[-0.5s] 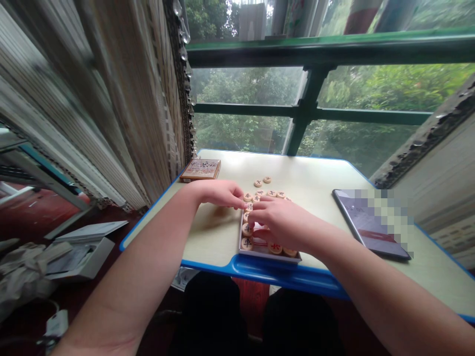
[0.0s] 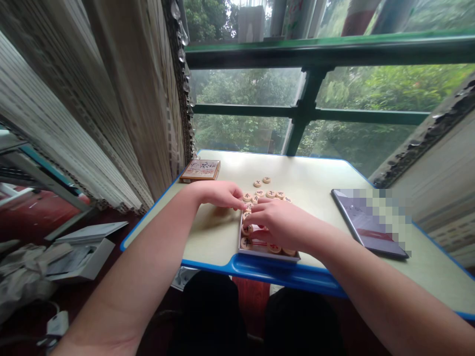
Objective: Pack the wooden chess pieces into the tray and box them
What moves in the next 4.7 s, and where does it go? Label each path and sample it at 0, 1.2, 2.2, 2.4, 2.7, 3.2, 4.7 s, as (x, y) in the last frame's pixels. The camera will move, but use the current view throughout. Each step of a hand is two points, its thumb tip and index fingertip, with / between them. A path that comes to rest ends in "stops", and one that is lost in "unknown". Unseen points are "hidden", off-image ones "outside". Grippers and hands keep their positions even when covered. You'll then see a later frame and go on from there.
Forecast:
round wooden chess piece, black horse: (288, 201) (288, 201) (287, 199) (288, 201) (289, 199) (289, 200) (247, 241)
left hand: (248, 209)/(234, 209) (252, 202)/(246, 205) (252, 197)/(249, 195) (251, 195)/(251, 193) (247, 194)/(252, 190) (257, 182)/(251, 186) (255, 194)/(247, 198)
right hand: (253, 232)/(248, 231) (286, 187)/(281, 190) (291, 201)/(285, 195) (292, 202)/(285, 195) (300, 210)/(288, 193) (292, 204)/(289, 199) (257, 239)/(259, 246)

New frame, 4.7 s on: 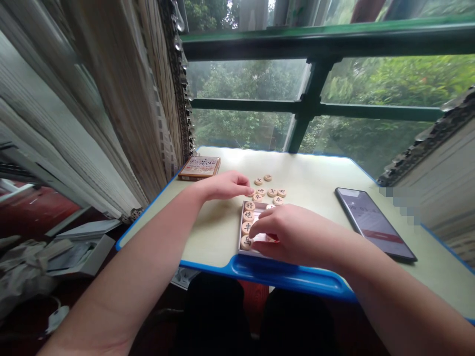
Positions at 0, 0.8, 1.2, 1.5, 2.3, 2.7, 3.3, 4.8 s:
left hand: (255, 192)/(246, 196) (261, 172)/(259, 194) (263, 176)/(256, 198) (261, 176)/(255, 192) (263, 182)/(257, 188) (261, 180)/(258, 186) (258, 173)/(259, 178) (252, 181)/(249, 184)
right hand: (257, 240)/(259, 247) (274, 195)/(270, 191) (286, 191)/(281, 188) (287, 189)/(280, 186) (288, 192)/(283, 191) (287, 192)/(280, 190) (273, 188)/(271, 189) (272, 190)/(270, 188)

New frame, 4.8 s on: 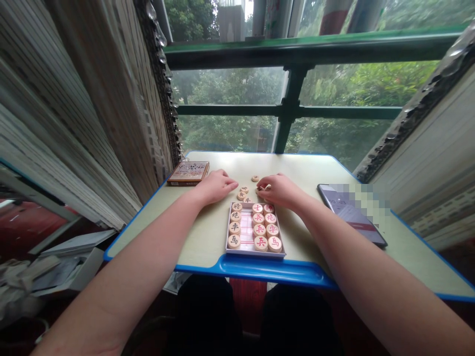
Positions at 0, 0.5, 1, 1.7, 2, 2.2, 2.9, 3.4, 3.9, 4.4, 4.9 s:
round wooden chess piece, black character: (244, 190) (244, 190) (244, 190) (244, 190) (244, 190) (244, 190) (244, 190) (244, 190) (249, 188) (252, 190) (254, 185)
left hand: (239, 183)/(238, 186) (233, 184)/(236, 175) (231, 182)/(236, 182) (234, 186)/(234, 182) (235, 187)/(233, 185) (234, 186)/(234, 183) (236, 186)/(237, 183) (237, 186)/(243, 183) (239, 186)/(249, 186) (230, 186)/(239, 182) (236, 188)/(237, 186)
right hand: (259, 190)/(257, 188) (256, 190)/(251, 185) (258, 192)/(254, 189) (262, 191)/(257, 188) (269, 188)/(263, 186) (273, 188)/(267, 185) (281, 187)/(271, 182) (271, 181)/(259, 184) (257, 187)/(248, 188) (253, 188)/(252, 191) (253, 190)/(251, 186)

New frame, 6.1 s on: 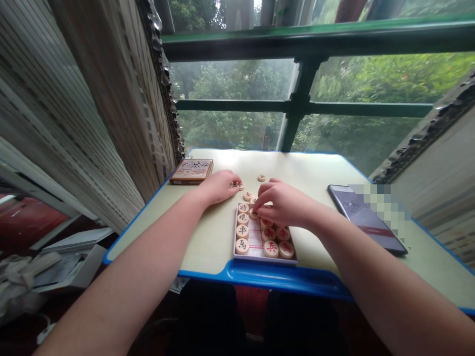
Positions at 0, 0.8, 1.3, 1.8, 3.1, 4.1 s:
round wooden chess piece, black character: (240, 186) (251, 187) (255, 192) (255, 206) stops
left hand: (240, 187)/(241, 186) (254, 194)/(251, 186) (259, 200)/(257, 192) (258, 214)/(257, 205) (259, 216)/(259, 208) (260, 216)/(261, 203)
right hand: (258, 208)/(254, 213) (258, 188)/(257, 187) (263, 187)/(265, 190) (267, 173)/(266, 184) (270, 193)/(271, 191) (268, 193)/(270, 192)

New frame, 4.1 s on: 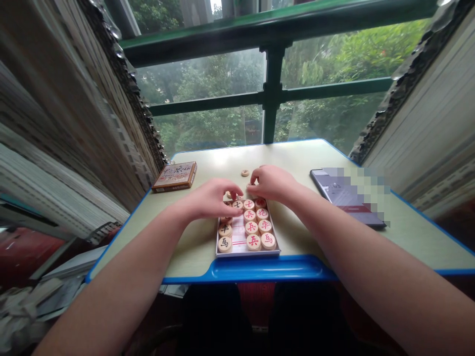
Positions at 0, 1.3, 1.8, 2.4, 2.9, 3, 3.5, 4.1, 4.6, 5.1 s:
round wooden chess piece, black advisor: (251, 189) (237, 219) (237, 219) (238, 219) (238, 219) (238, 219) (238, 219) hidden hidden hidden
round wooden chess piece, black character: hidden (261, 183) (261, 183) (261, 183) (259, 184) (259, 182) (249, 181) (233, 215) stops
round wooden chess piece, black character: hidden (227, 195) (227, 195) (227, 195) (228, 190) (227, 188) (218, 185) stops
left hand: (241, 211)/(243, 199) (226, 211)/(237, 198) (229, 205)/(237, 197) (224, 189)/(233, 187) (222, 188)/(233, 187) (222, 188)/(232, 187) (224, 189)/(226, 186) stops
right hand: (250, 187)/(252, 186) (239, 223)/(237, 221) (240, 221)/(238, 221) (268, 186)/(267, 181) (260, 182)/(259, 183) (261, 181)/(259, 181) (251, 184)/(249, 182) (237, 223)/(238, 221) (235, 223)/(239, 220) (234, 222)/(237, 216)

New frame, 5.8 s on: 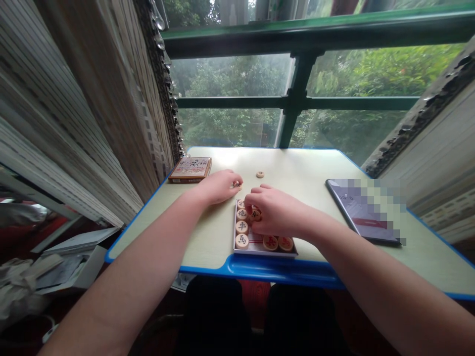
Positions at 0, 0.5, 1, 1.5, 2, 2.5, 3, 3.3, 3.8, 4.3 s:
round wooden chess piece, black character: (236, 183) (237, 183) (247, 175) (260, 177) (258, 183) (244, 201) (246, 200) (251, 206) (260, 205) (260, 208)
left hand: (239, 188)/(242, 186) (240, 188)/(242, 186) (248, 181)/(250, 170) (258, 186)/(261, 176) (259, 187)/(260, 172) (248, 202)/(246, 193) (245, 206)/(244, 194) (248, 208)/(247, 193) (253, 212)/(255, 197) (255, 213)/(257, 201)
right hand: (255, 224)/(252, 217) (269, 207)/(263, 205) (268, 178)/(266, 181) (261, 178)/(260, 179) (273, 192)/(275, 186) (276, 185)/(274, 188) (266, 198)/(261, 198) (263, 206)/(259, 201) stops

